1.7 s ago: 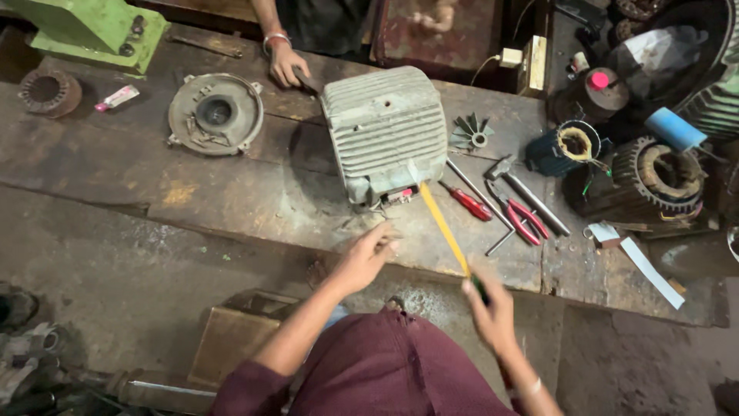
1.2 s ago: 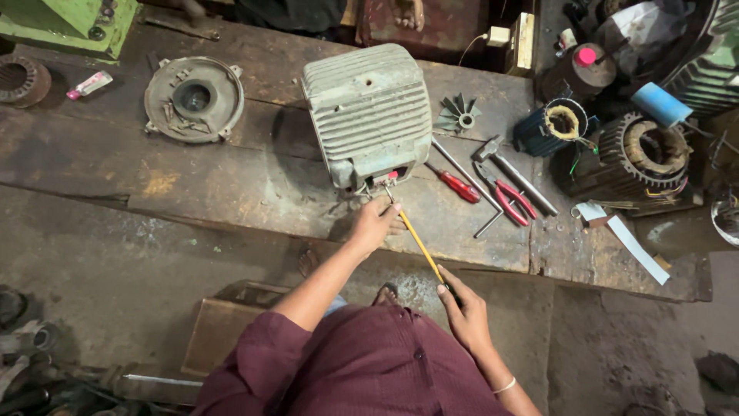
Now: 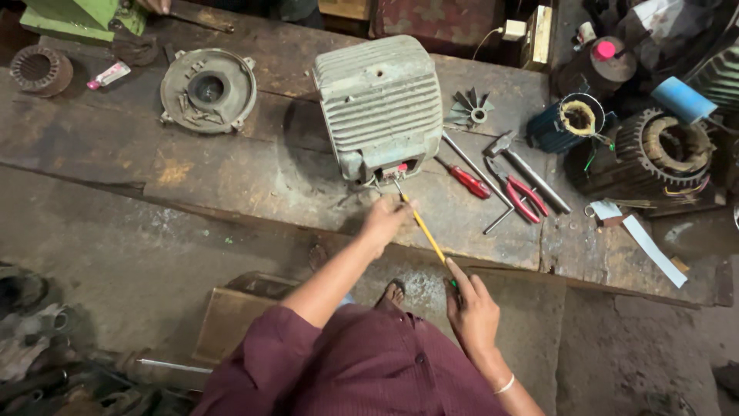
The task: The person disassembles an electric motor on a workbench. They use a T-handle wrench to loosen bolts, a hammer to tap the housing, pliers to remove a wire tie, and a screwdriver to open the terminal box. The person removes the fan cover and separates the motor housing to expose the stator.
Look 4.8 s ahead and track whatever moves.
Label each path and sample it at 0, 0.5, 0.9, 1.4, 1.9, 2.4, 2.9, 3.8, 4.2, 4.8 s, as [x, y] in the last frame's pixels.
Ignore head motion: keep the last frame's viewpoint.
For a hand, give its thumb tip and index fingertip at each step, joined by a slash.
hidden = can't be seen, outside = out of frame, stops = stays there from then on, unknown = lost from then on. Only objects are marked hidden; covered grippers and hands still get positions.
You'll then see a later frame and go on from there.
long yellow screwdriver with green handle: [431, 240] [424, 240] [422, 249] [430, 253] [430, 255] [430, 255] [436, 253] stops
left hand: [414, 203]/[412, 205] [411, 206]/[418, 209] [413, 209]/[418, 212] [417, 212]/[419, 214] [416, 210]/[416, 213] [419, 211]/[416, 214] [420, 209]/[417, 210] [422, 226]/[428, 228] [423, 224]/[428, 227] [422, 222]/[430, 219]
right hand: [449, 283]/[456, 261] [441, 287]/[444, 266] [436, 291]/[438, 270] [439, 299]/[446, 273] [437, 296]/[442, 275] [439, 296]/[443, 277] [456, 291]/[448, 274] [459, 288]/[442, 288] [448, 295]/[455, 285] [453, 289]/[441, 292]

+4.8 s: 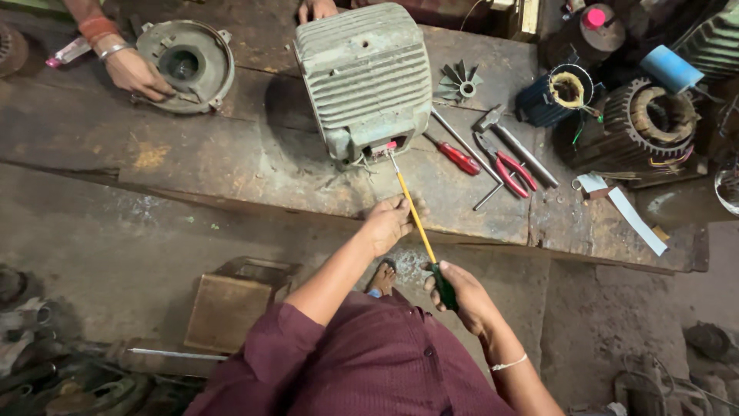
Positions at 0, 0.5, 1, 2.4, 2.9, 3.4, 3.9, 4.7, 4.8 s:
left hand: [409, 203]/[417, 200] [402, 194]/[409, 193] [404, 192]/[411, 190] [385, 166]/[377, 152] [386, 163]/[375, 152] [380, 157]/[374, 149] [382, 154]/[378, 148] [385, 162]/[386, 152] [385, 163]/[387, 152]
right hand: [441, 268]/[430, 271] [440, 267]/[428, 260] [438, 267]/[429, 254] [419, 276]/[419, 256] [424, 274]/[418, 256] [422, 265]/[421, 268] [421, 270]/[438, 271] [431, 269]/[423, 278] [428, 273]/[432, 276]

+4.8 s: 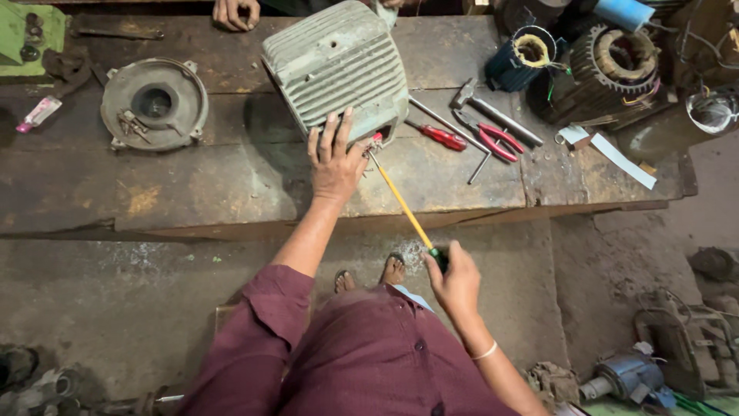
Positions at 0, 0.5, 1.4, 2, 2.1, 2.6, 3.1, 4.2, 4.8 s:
long yellow screwdriver with green handle: [410, 215] [408, 219] [356, 233] [377, 234] [387, 230] [398, 225] [409, 218] [453, 100] [456, 92]
grey finned motor housing with stator: [336, 74] [336, 74] [336, 74] [336, 74] [336, 74] [336, 74] [336, 74] [336, 74] [308, 94]
small red terminal block: [374, 140] [374, 142] [256, 172] [127, 145] stops
left hand: [365, 152]/[365, 140] [366, 155]/[366, 143] [266, 189]/[248, 170] [131, 179]/[105, 169] [143, 199]/[128, 190] [144, 170]/[131, 173] [93, 136]/[69, 141] [284, 163]/[272, 155] [260, 95]/[253, 91]
right hand: [430, 248]/[435, 250] [428, 249]/[426, 261] [385, 267]/[395, 254] [400, 270]/[408, 264] [407, 269]/[416, 264] [419, 266]/[427, 259] [429, 263]/[437, 257] [461, 140]/[458, 120] [409, 110]/[408, 92]

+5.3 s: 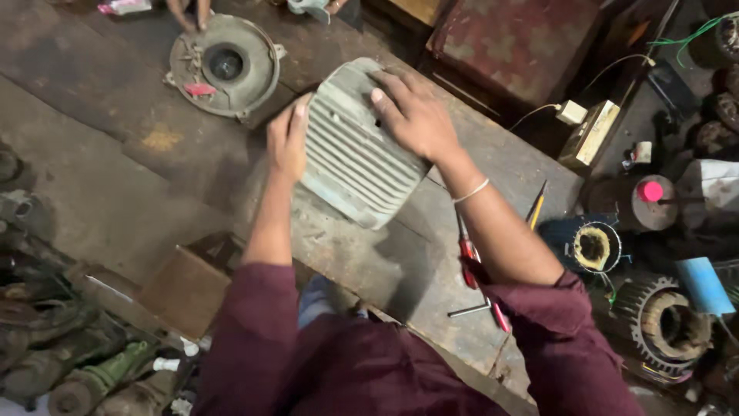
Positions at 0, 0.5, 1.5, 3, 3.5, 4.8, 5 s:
grey finned motor housing with stator: [365, 143] [365, 114] [404, 197] [391, 200] [395, 214] [392, 187] [392, 187]
left hand: [301, 110]/[311, 99] [349, 30]/[331, 37] [437, 278]/[421, 234] [380, 129]/[378, 123] [354, 148]/[344, 152] [329, 141]/[317, 138] [323, 144]/[314, 141]
right hand: [382, 97]/[381, 75] [351, 82]/[391, 45] [416, 268]/[461, 242] [412, 279]/[449, 260] [438, 267]/[467, 243] [457, 303]/[462, 299] [453, 301]/[459, 297]

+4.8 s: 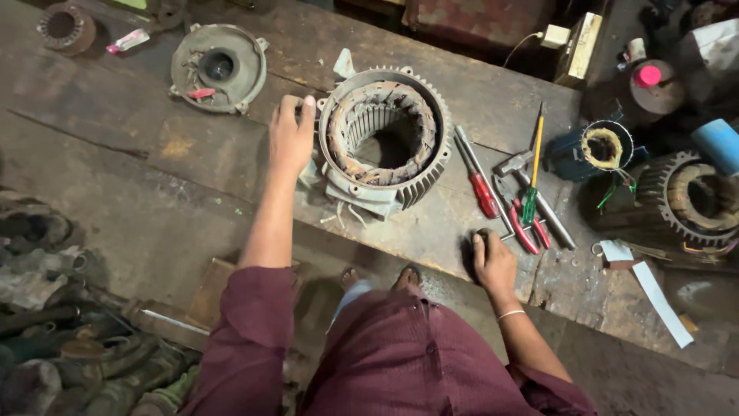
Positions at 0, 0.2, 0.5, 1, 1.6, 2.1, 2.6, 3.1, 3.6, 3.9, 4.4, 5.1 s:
left hand: [309, 100]/[300, 104] [305, 103]/[297, 106] [301, 105]/[296, 109] [302, 103]/[298, 106] [302, 104]/[298, 109] [303, 106]/[298, 110] [304, 105]/[300, 111] [304, 105]/[299, 110] [302, 105]/[298, 111] [301, 106]/[297, 112] [302, 108]/[298, 114] [365, 172]/[360, 165]

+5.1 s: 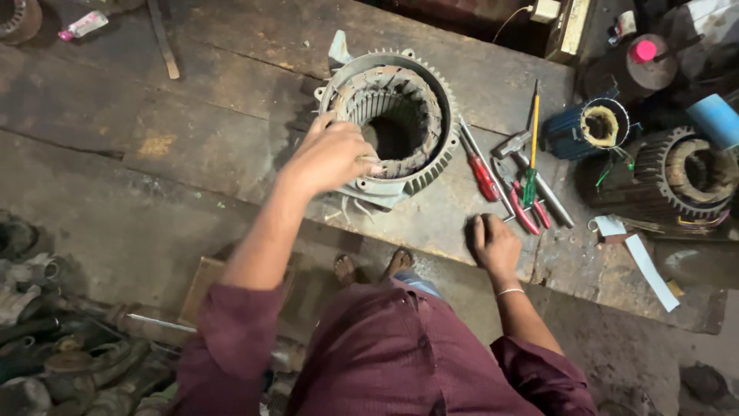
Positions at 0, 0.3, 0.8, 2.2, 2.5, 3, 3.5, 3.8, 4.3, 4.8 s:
steel hammer: [540, 184] [540, 184] [538, 177] [519, 129] [462, 175] [481, 152] [469, 99] outside outside [510, 26]
left hand: [376, 170]/[369, 162] [380, 164]/[371, 152] [387, 158]/[375, 133] [296, 109]/[283, 100] [298, 112]/[291, 108] [297, 113]/[293, 108] [297, 118]/[292, 113] stops
right hand: [476, 220]/[482, 222] [487, 219]/[491, 219] [542, 196]/[556, 186] [536, 204]/[544, 187] [486, 206]/[497, 197] [501, 170]/[520, 170] [485, 126]/[509, 121] [574, 42]/[566, 44] [447, 70]/[460, 67] [417, 119]/[444, 105]

